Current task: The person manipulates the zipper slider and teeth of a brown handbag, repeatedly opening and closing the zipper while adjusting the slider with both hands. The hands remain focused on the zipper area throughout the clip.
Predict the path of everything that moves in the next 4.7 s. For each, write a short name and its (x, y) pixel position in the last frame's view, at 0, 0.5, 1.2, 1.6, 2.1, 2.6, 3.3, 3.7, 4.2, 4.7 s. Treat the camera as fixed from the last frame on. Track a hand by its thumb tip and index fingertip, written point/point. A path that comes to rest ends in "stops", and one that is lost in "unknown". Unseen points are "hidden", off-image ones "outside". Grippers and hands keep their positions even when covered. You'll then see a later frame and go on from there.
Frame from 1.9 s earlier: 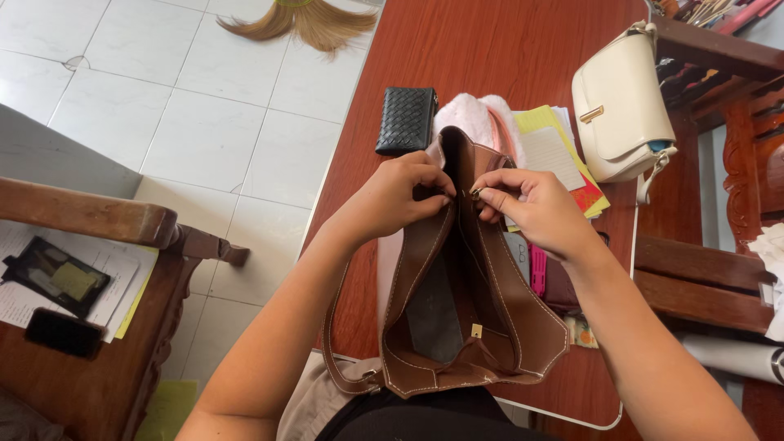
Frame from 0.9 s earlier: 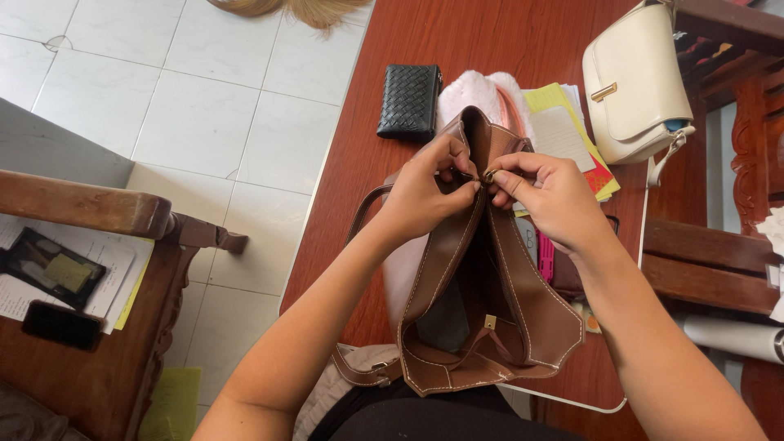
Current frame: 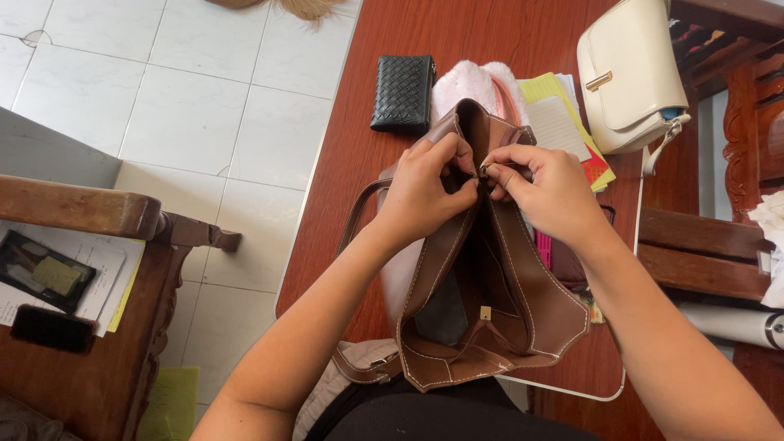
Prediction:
left hand: (474, 184)/(460, 168) (472, 181)/(460, 174) (470, 176)/(449, 173) (472, 173)/(448, 175) (472, 175)/(449, 176) (468, 178)/(450, 181) (469, 175)/(443, 183) (465, 173)/(439, 183) (464, 178)/(446, 193) (465, 175)/(447, 185)
right hand: (496, 170)/(489, 164) (494, 171)/(487, 160) (492, 167)/(485, 159) (492, 165)/(484, 159) (491, 166)/(484, 158) (488, 166)/(483, 157) (488, 167)/(484, 154) (482, 168)/(473, 166) (485, 173)/(471, 173) (489, 169)/(477, 175)

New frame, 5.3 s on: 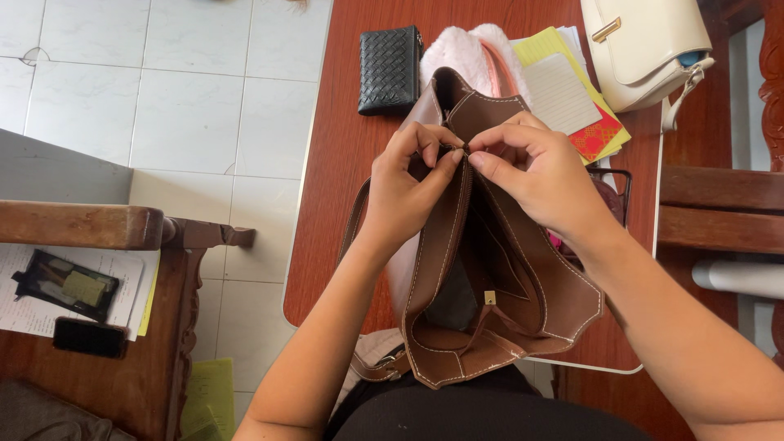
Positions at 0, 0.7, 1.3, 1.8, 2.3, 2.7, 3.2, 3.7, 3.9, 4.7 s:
left hand: (456, 155)/(427, 163) (455, 158)/(451, 148) (453, 155)/(445, 144) (452, 152)/(445, 142) (463, 167)/(455, 152) (462, 172)/(455, 162) (468, 185)/(457, 172) stops
right hand: (475, 161)/(473, 151) (470, 154)/(471, 152) (471, 160)/(466, 145) (471, 152)/(466, 139) (475, 151)/(469, 144) (477, 157)/(472, 150) (476, 170)/(471, 159) (474, 175)/(472, 163) (473, 174)/(472, 161) (480, 168)/(471, 174)

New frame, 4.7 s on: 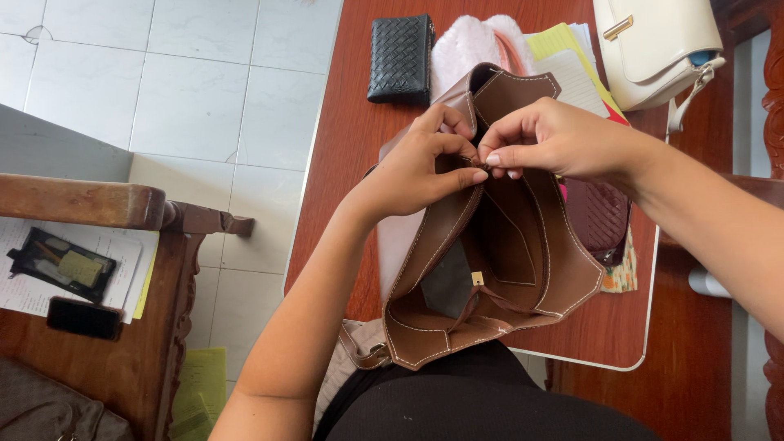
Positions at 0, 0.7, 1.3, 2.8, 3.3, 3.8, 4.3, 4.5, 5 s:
left hand: (482, 182)/(472, 167) (480, 173)/(470, 157) (482, 171)/(472, 154) (479, 170)/(460, 151) (477, 165)/(462, 145) (464, 139)/(459, 135) (471, 142)/(463, 139) (466, 134)/(456, 132) (467, 136)/(460, 131)
right hand: (494, 163)/(484, 169) (494, 153)/(487, 153) (487, 157)/(486, 144) (486, 148)/(482, 147) (484, 149)/(481, 151) (480, 143)/(477, 143) (481, 143)/(488, 144) (478, 141)/(484, 145) (474, 147)/(489, 161)

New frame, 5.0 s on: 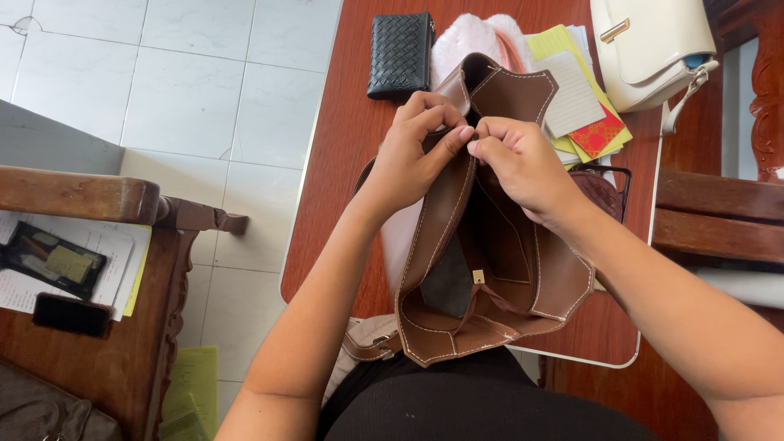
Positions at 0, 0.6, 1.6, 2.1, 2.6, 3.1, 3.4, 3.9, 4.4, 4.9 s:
left hand: (466, 133)/(459, 129) (465, 130)/(459, 127) (460, 122)/(454, 119) (460, 126)/(464, 113) (456, 139)/(457, 129) stops
right hand: (472, 145)/(487, 159) (476, 131)/(485, 156) (469, 138)/(482, 144) (473, 139)/(473, 129) (477, 138)/(471, 134) (472, 137)/(469, 135) (497, 122)/(475, 112) (495, 148)/(498, 145) (525, 144)/(502, 135) (525, 134)/(500, 124)

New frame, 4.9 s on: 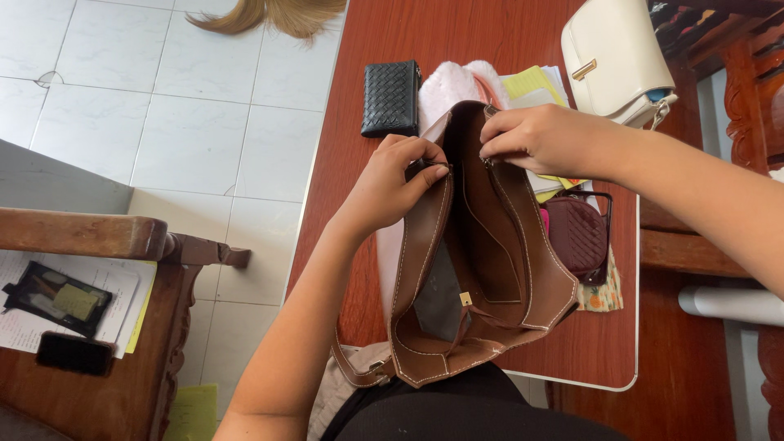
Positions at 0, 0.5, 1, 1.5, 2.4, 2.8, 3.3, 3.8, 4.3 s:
right hand: (507, 164)/(485, 156) (486, 149)/(478, 146) (480, 149)/(474, 145) (478, 148)/(473, 143) stops

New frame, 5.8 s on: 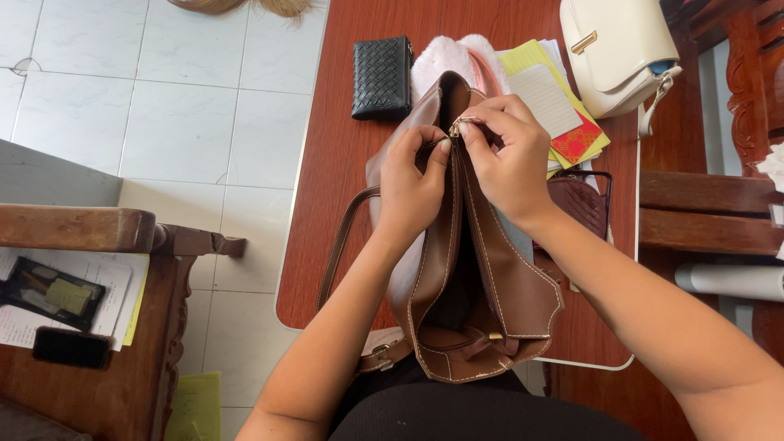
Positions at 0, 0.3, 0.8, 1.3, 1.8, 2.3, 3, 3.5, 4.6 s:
right hand: (466, 123)/(465, 117) (465, 128)/(465, 121) (458, 128)/(457, 121) (459, 130)/(458, 121) (462, 131)/(459, 126) (477, 134)/(459, 115) (460, 154)/(455, 130) (471, 136)/(468, 128) (462, 151)/(458, 136)

